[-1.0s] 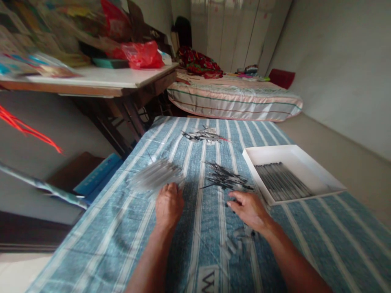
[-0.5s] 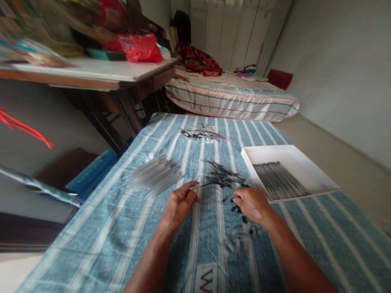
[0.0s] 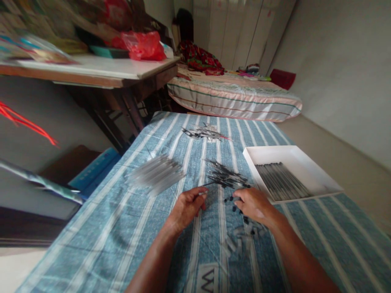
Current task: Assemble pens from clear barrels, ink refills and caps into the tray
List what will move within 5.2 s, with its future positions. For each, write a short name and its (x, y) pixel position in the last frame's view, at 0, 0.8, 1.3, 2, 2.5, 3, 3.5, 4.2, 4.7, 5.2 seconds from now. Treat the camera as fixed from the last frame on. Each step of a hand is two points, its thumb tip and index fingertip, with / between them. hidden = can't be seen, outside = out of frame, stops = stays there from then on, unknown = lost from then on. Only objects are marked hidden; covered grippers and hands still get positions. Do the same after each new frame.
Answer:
clear pen barrel: (199, 195) (198, 195) (200, 196) (204, 199) (210, 211) (206, 201) (206, 199) (206, 200) (205, 202) (206, 206)
black ink refill: hidden (221, 185) (224, 198) (228, 197) (225, 207) hidden hidden hidden hidden hidden
small black end plug: hidden hidden hidden hidden hidden hidden hidden (216, 195) (214, 198) (213, 203)
left hand: (207, 196)/(209, 192) (205, 195)/(207, 191) (209, 198)/(211, 194) (211, 201)/(214, 198) (218, 214)/(223, 213) (211, 203)/(218, 197) (211, 200)/(216, 194) (212, 203)/(216, 200) (212, 203)/(215, 204) (214, 205)/(215, 212)
right hand: (236, 202)/(233, 200) (239, 191)/(238, 194) (238, 200)/(240, 206) (244, 197)/(243, 202) (238, 204)/(234, 209) (239, 190)/(237, 193) (226, 192)/(225, 195) (218, 196)/(218, 195) (215, 197)/(216, 198) (214, 202)/(214, 203)

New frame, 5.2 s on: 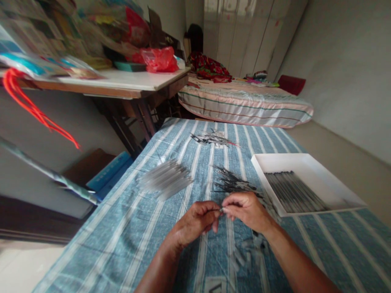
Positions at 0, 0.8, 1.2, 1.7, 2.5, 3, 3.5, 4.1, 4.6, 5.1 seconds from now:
clear pen barrel: (215, 212) (219, 214) (221, 215) (224, 214) (226, 215) (202, 196) (194, 191) (196, 192) (203, 196) (204, 199)
small black end plug: (222, 210) hidden hidden hidden hidden (197, 175) (181, 177) (182, 177) (186, 181) (188, 182)
left hand: (223, 212)/(224, 220) (224, 219)/(225, 227) (224, 219)/(226, 225) (225, 217)/(227, 223) (224, 228)/(219, 229) (209, 192)/(203, 197) (202, 189)/(200, 190) (203, 188)/(201, 194) (209, 192)/(207, 197) (210, 194)/(209, 200)
right hand: (223, 209)/(222, 210) (224, 210)/(232, 223) (226, 211)/(233, 222) (228, 207)/(235, 220) (229, 204)/(239, 217) (239, 190)/(240, 195) (237, 195)/(237, 198) (250, 211)/(248, 214) (229, 223)/(229, 229) (220, 215)/(218, 220)

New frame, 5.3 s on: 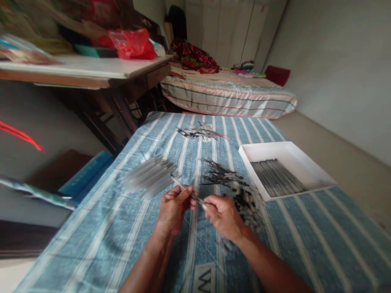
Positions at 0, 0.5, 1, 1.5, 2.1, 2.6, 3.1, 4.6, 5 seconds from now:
clear pen barrel: (189, 192) (193, 190) (288, 168) (288, 176) hidden hidden hidden hidden hidden
small black end plug: (172, 177) (177, 175) (277, 151) (276, 162) hidden hidden hidden hidden hidden
clear pen barrel: hidden hidden hidden hidden hidden hidden (183, 189) (197, 197) (198, 200)
left hand: (195, 188)/(194, 193) (201, 187)/(200, 194) (173, 179)/(171, 179) (165, 186)/(164, 183) (168, 190)/(169, 189) (170, 188)/(174, 189) (190, 190)/(194, 182) (200, 200)/(207, 192) (202, 201)/(208, 197)
right hand: (205, 206)/(205, 216) (205, 202)/(202, 210) (299, 177)/(295, 178) (295, 183)/(295, 185) (224, 189)/(221, 193) (215, 187)/(210, 189) (220, 180)/(214, 184) (226, 196)/(226, 200) (221, 198)/(220, 198)

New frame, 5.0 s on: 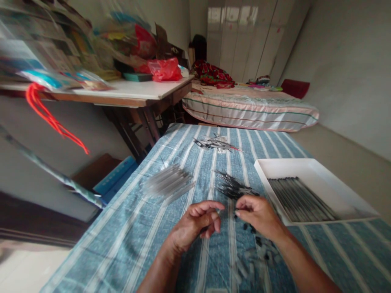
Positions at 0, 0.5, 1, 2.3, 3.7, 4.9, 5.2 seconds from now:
clear pen barrel: (214, 212) (215, 216) (217, 218) (222, 224) (223, 225) (229, 220) (227, 220)
small black end plug: (236, 213) (221, 215) (223, 216) hidden hidden hidden hidden
left hand: (218, 214)/(224, 211) (221, 218)/(221, 216) (223, 221)/(222, 220) (230, 233)/(227, 230) (229, 236)/(223, 226) (226, 230)/(220, 238) (229, 232)/(222, 234)
right hand: (237, 213)/(236, 213) (225, 217)/(223, 216) (225, 218)/(224, 220) (225, 222)/(234, 237) (229, 221)/(239, 236) (230, 210)/(242, 225) (229, 208)/(239, 222)

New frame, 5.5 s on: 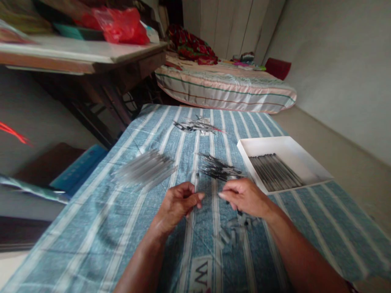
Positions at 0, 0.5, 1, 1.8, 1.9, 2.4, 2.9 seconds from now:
clear pen barrel: (196, 194) (191, 191) (189, 191) (187, 190) (187, 190) (186, 189) (189, 190)
small black end plug: (198, 174) (177, 172) (170, 171) stops
clear pen cap: hidden hidden (211, 212) (215, 212) (218, 206) (211, 207) (208, 204)
left hand: (207, 196)/(197, 199) (197, 186)/(195, 188) (190, 183)/(188, 188) (190, 183)/(187, 188) (190, 183)/(188, 187) (188, 182)/(186, 185) (192, 183)/(190, 187)
right hand: (220, 196)/(227, 206) (224, 218)/(227, 223) (210, 217)/(210, 216) (221, 209)/(222, 209) (222, 207)/(224, 206) (214, 210)/(217, 209) (209, 210)/(211, 206)

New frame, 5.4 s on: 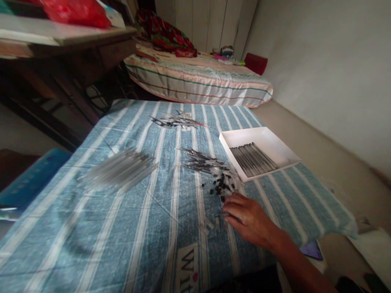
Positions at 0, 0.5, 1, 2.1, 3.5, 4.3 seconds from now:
pile of clear pen caps: (215, 223) (215, 212) hidden (221, 194) (221, 194) hidden
right hand: (226, 218)/(222, 218) (206, 234)/(199, 218) (209, 193)/(207, 184) (211, 171)/(207, 173) (207, 170)/(203, 174) (193, 180)/(192, 186)

